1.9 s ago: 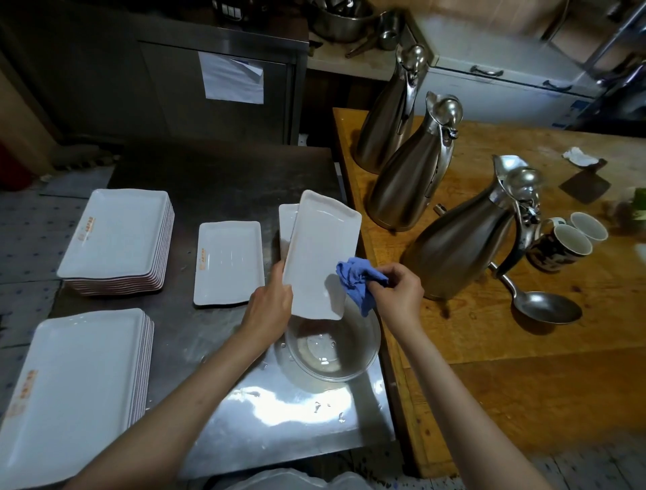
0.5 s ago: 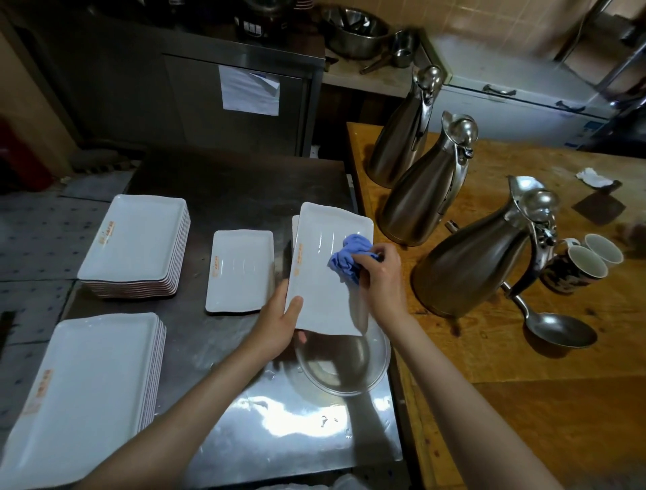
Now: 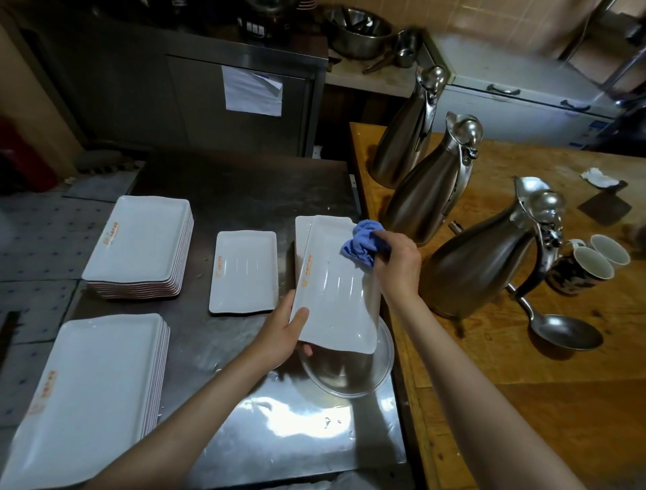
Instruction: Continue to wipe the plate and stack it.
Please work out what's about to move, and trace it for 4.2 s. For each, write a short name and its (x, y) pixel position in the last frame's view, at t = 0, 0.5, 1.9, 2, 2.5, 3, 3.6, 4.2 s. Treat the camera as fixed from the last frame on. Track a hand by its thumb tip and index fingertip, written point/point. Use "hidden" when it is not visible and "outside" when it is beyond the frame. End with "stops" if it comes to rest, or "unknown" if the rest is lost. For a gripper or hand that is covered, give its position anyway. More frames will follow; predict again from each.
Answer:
blue cloth: (363, 243) (348, 241) (315, 309) (318, 312) (326, 300) (320, 318) (323, 281) (328, 301)
small white rectangular plate: (337, 285) (343, 296) (326, 272) (325, 270) (319, 265) (322, 271) (325, 267) (320, 265)
left hand: (307, 306)/(312, 287) (314, 311)/(318, 294) (296, 294)/(304, 289) (292, 295)/(302, 284) (291, 292)/(293, 275) (289, 297)/(294, 280) (294, 293)/(297, 275) (289, 291)/(296, 276)
right hand: (377, 250)/(376, 231) (364, 241)/(362, 233) (336, 317)/(325, 310) (344, 321)/(328, 312) (338, 300)/(334, 281) (327, 326)/(322, 296) (325, 296)/(333, 278) (341, 323)/(330, 307)

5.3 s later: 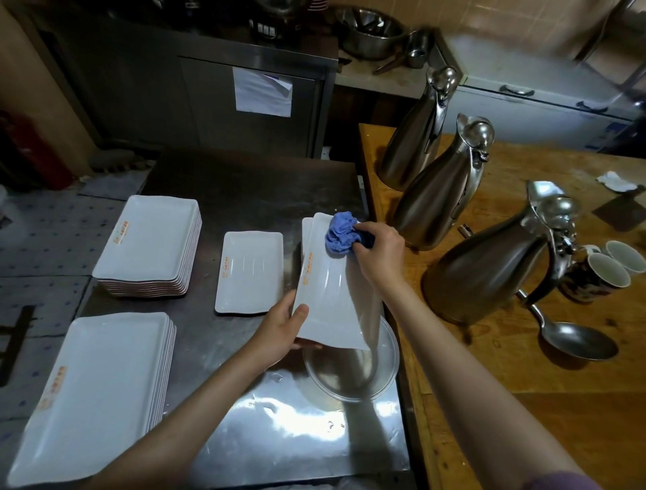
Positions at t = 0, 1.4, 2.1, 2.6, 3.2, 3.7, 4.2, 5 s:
blue cloth: (343, 232) (308, 297) (315, 284) (316, 282) (315, 280) (323, 274) (339, 282) (365, 282)
small white rectangular plate: (339, 285) (284, 270) (251, 287) (255, 275) (253, 265) (258, 247) stops
small white rectangular plate: (307, 234) (307, 234) (307, 234) (307, 234) (307, 234) (307, 234) (307, 234) (326, 247)
left hand: (307, 302)/(311, 287) (254, 296)/(262, 283) (224, 304)/(231, 303) (244, 313)/(224, 297) (240, 305)/(228, 292) (246, 285)/(240, 278) (292, 282)/(276, 282) (301, 280)/(298, 274)
right hand: (355, 238)/(358, 220) (333, 295)/(323, 287) (330, 280)/(328, 271) (330, 278)/(329, 269) (330, 275)/(329, 265) (338, 272)/(337, 260) (354, 278)/(354, 267) (384, 278)/(383, 267)

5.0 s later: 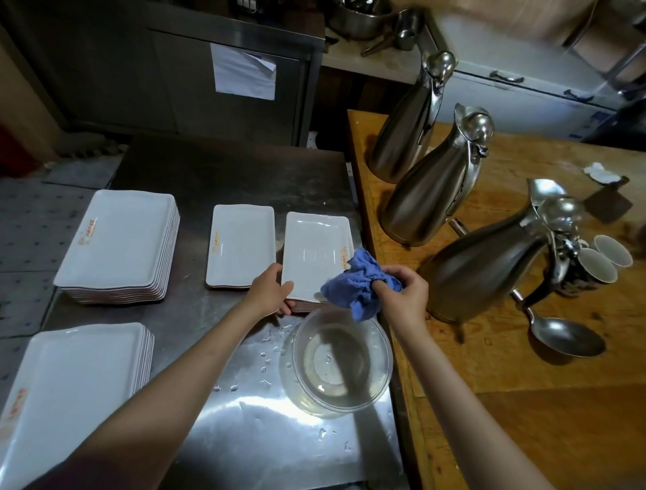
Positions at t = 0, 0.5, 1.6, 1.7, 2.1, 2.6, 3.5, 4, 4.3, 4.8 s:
blue cloth: (358, 286) (388, 273) (401, 296) (401, 296) (397, 298) (395, 299) (351, 301) (338, 300) (333, 307) (354, 278)
small white rectangular plate: (318, 257) (305, 257) (319, 283) (321, 283) (331, 282) (335, 283) (330, 273) (337, 272) (330, 272) (337, 279)
left hand: (289, 282)/(287, 275) (284, 290)/(281, 279) (287, 322)/(290, 296) (286, 322)/(292, 296) (290, 316)/(295, 287) (286, 320)/(297, 290) (310, 307)/(309, 288) (315, 312)/(313, 289) (304, 309)/(304, 286) (309, 318)/(312, 293)
right hand: (378, 281)/(377, 270) (407, 269)/(408, 258) (419, 288)/(425, 280) (418, 288)/(424, 280) (416, 289)/(420, 279) (415, 290)/(418, 281) (357, 297)/(372, 269) (336, 305)/(350, 278) (342, 321)/(333, 308) (361, 292)/(363, 262)

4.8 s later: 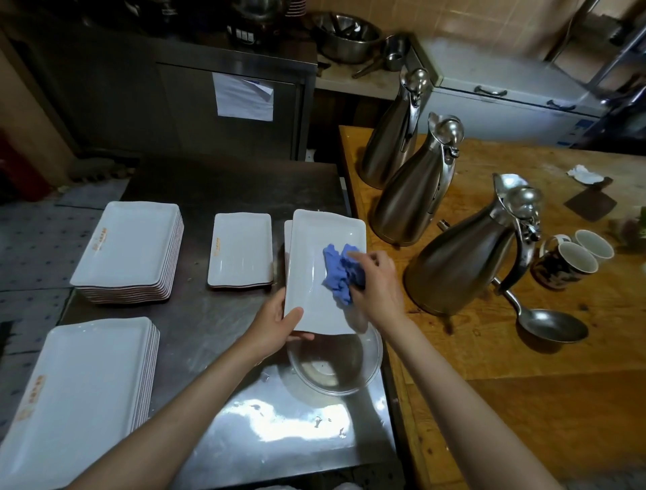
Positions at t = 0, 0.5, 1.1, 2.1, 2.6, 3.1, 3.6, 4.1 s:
blue cloth: (342, 271) (338, 245) (342, 232) (296, 291) (308, 305) (318, 291) (325, 285) (363, 281)
small white rectangular plate: (327, 273) (322, 269) (330, 280) (326, 273) (320, 270) (311, 258) (314, 261) (304, 269)
left hand: (301, 307)/(303, 284) (298, 300)/(300, 281) (306, 308)/(308, 288) (304, 303)/(307, 285) (301, 304)/(303, 287) (294, 297)/(292, 273) (296, 300)/(294, 276) (285, 303)/(282, 284)
right hand: (349, 283)/(350, 255) (344, 257)/(350, 245) (357, 240)/(358, 232) (325, 301)/(310, 292) (337, 314)/(321, 308) (343, 301)/(329, 290) (319, 302)/(341, 274) (351, 285)/(355, 283)

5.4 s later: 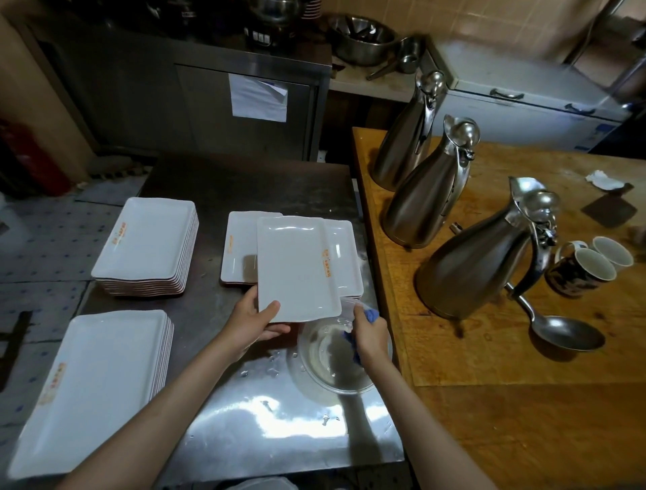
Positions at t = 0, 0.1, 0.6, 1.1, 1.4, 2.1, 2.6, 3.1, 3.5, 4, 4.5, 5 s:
blue cloth: (361, 328) (358, 333) (360, 326) (358, 337) (359, 331) (348, 330) (357, 324) (360, 324) (357, 335) (350, 338) (339, 296) (325, 299)
right hand: (357, 308)/(355, 324) (368, 298)/(359, 324) (368, 310)/(347, 318) (368, 317)/(345, 336) (352, 321)/(365, 326) (340, 316)/(356, 317) (344, 318)/(346, 311) (346, 307)/(354, 337) (350, 318)/(351, 345) (355, 309)/(350, 324) (338, 307)/(338, 285) (321, 315)/(319, 293)

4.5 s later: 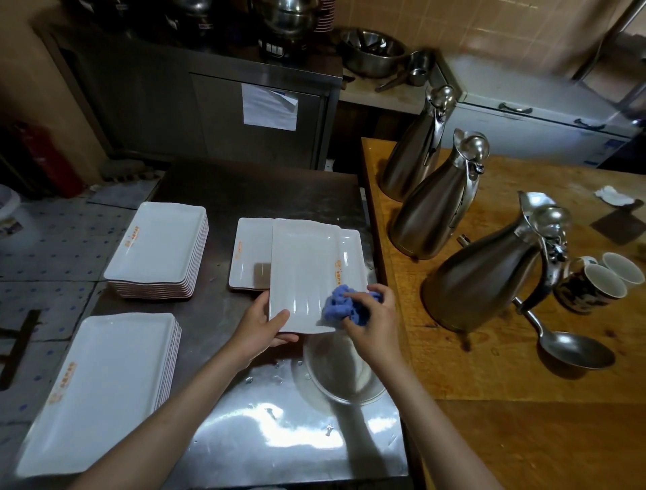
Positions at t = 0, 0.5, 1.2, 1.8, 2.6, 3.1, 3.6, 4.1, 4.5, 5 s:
blue cloth: (346, 305) (332, 307) (341, 288) (350, 245) (314, 270) (294, 300) (292, 288) (305, 267) (305, 271) (304, 276)
small white rectangular plate: (308, 276) (311, 275) (320, 275) (329, 281) (325, 279) (303, 270) (280, 264) (259, 270) (258, 265) (257, 254)
left hand: (288, 309)/(286, 291) (292, 310)/(288, 289) (301, 309)/(300, 288) (308, 314)/(307, 290) (304, 311)/(304, 288) (287, 307)/(287, 289) (265, 299)/(264, 282) (242, 297)/(242, 288) (236, 284)/(240, 281) (245, 278)/(230, 265)
right hand: (345, 316)/(346, 294) (329, 324)/(327, 302) (352, 301)/(344, 283) (357, 250)/(360, 233) (322, 276)/(314, 267) (312, 316)/(301, 313) (285, 307)/(300, 304) (308, 276)/(313, 265) (308, 281)/(313, 267) (307, 286)/(313, 271)

